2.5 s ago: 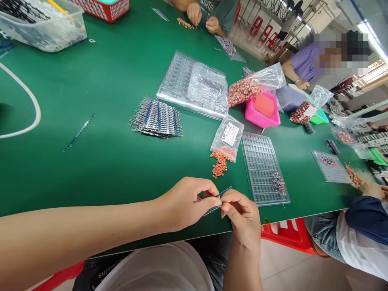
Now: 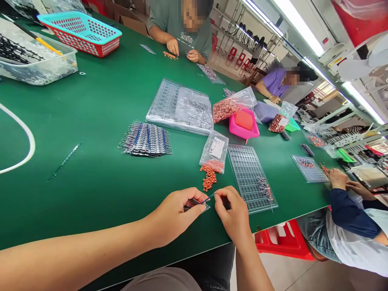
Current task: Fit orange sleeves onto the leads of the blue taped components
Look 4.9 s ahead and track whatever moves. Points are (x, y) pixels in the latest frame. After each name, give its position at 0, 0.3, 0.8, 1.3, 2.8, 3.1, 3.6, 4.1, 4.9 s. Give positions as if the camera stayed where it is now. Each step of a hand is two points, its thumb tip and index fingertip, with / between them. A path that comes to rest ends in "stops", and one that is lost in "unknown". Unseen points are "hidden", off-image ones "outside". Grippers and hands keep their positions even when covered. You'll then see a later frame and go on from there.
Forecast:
blue taped component strip: (198, 204) (203, 212) (205, 214) (205, 213) (204, 215) (204, 211) (208, 210) (208, 210) (206, 219)
small orange sleeve: hidden (218, 203) (218, 205) (217, 205) (215, 208) (217, 211) (218, 212) (218, 213) (218, 217)
left hand: (208, 204)/(208, 208) (210, 214)/(210, 218) (212, 217)/(210, 218) (211, 216)/(210, 217) (208, 217)/(211, 222) (211, 212)/(211, 215) (214, 212)/(211, 213) (214, 212)/(211, 214) (215, 215)/(211, 217)
right hand: (219, 194)/(215, 197) (220, 209)/(217, 209) (220, 211)/(218, 206) (219, 211)/(217, 207) (217, 213)/(216, 210) (219, 215)/(218, 213) (219, 215)/(217, 215) stops

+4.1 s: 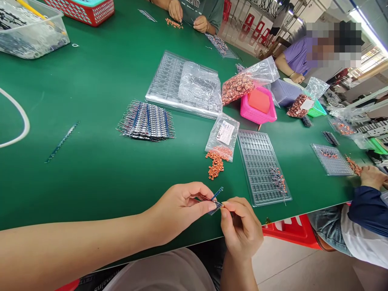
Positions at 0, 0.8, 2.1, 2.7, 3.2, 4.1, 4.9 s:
blue taped component strip: (212, 203) (210, 212) (209, 216) (207, 219) (210, 211) (209, 218) (203, 195)
small orange sleeve: (223, 205) (223, 209) (217, 218) (216, 220) (218, 214) hidden hidden
left hand: (218, 205)/(216, 207) (219, 209)/(215, 210) (213, 214)/(208, 223) (213, 216)/(208, 226) (214, 208)/(210, 217) (214, 217)/(210, 229) (212, 195)/(206, 202)
right hand: (224, 208)/(222, 208) (223, 209)/(223, 210) (219, 217)/(216, 215) (217, 220)/(215, 220) (220, 213)/(217, 213) (224, 220)/(221, 217) (235, 183)/(230, 176)

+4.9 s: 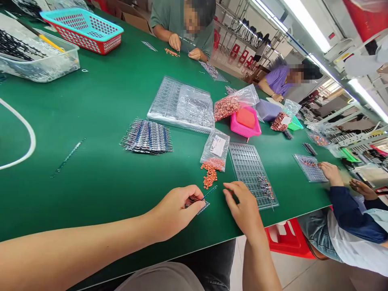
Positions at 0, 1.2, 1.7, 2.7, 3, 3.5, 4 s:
blue taped component strip: (199, 202) (200, 202) (207, 212) (207, 212) (206, 211) (213, 227) (214, 230)
left hand: (207, 202)/(202, 209) (208, 202)/(205, 207) (212, 212)/(206, 215) (211, 215)/(209, 217) (209, 213)/(208, 216) (204, 224)/(216, 230) (206, 226)/(215, 234)
right hand: (228, 191)/(223, 185) (215, 202)/(214, 205) (219, 209)/(218, 207) (219, 210)/(218, 208) (218, 209)/(218, 208) (219, 210)/(219, 211) (221, 209)/(222, 211)

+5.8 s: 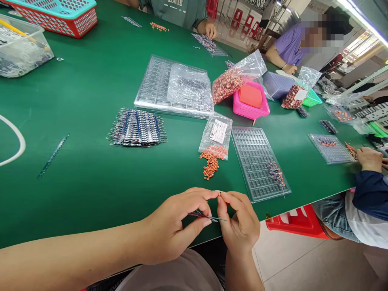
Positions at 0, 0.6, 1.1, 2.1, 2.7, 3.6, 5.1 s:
blue taped component strip: (204, 216) (206, 206) (206, 201) (208, 203) (205, 208) (205, 214) (207, 216)
small orange sleeve: (219, 194) (220, 199) (219, 203) (218, 203) (215, 208) (213, 216) hidden
left hand: (205, 218)/(211, 224) (209, 207)/(208, 211) (212, 203)/(209, 205) (212, 204)/(209, 206) (210, 204)/(207, 211) (208, 212)/(205, 221) (207, 215)/(206, 224)
right hand: (222, 200)/(220, 196) (222, 202)/(221, 202) (219, 206)/(220, 208) (219, 206)/(218, 207) (215, 209)/(215, 207) (211, 219)/(214, 213) (216, 224)/(216, 221)

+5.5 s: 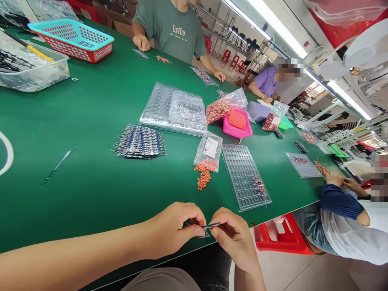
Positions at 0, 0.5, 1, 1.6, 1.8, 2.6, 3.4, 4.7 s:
blue taped component strip: (200, 228) (199, 222) (198, 224) (199, 225) (199, 225) (203, 217) (199, 220) (205, 230)
blue component with leads: (213, 226) (258, 183) hidden hidden hidden hidden hidden hidden
left hand: (204, 229)/(203, 235) (204, 223)/(204, 227) (204, 227)/(202, 230) (204, 228)/(203, 230) (204, 228)/(203, 230) (206, 221)/(201, 221) (202, 220)/(206, 224) (197, 226)/(207, 232)
right hand: (212, 229)/(211, 230) (262, 187)/(262, 185) (215, 196)/(210, 192) (204, 192)/(199, 191) (204, 189)/(200, 191) (214, 210)/(213, 209) (211, 212)/(210, 212) (214, 211)/(213, 211)

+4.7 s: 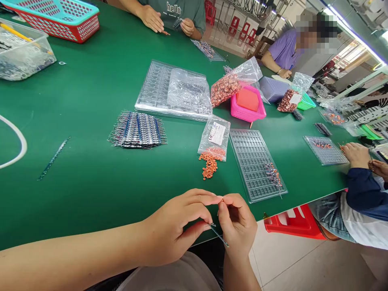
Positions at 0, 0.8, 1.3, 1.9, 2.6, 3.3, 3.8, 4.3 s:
blue taped component strip: (211, 226) (206, 201) (206, 201) (205, 202) (204, 211) (204, 214) (206, 204) (208, 220)
small orange sleeve: (222, 199) (215, 202) (214, 202) (212, 204) (210, 215) (209, 217) hidden hidden
left hand: (202, 221)/(213, 228) (210, 202)/(207, 202) (210, 201)/(208, 202) (209, 202)/(207, 206) (208, 210)/(205, 218) (207, 212)/(205, 222) (209, 202)/(209, 201) (205, 216)/(206, 228)
right hand: (221, 204)/(220, 204) (216, 207)/(216, 206) (215, 207)/(215, 206) (213, 207)/(213, 207) (209, 217)/(210, 213) (209, 217)/(210, 215) (215, 204)/(213, 204) (216, 222)/(215, 220)

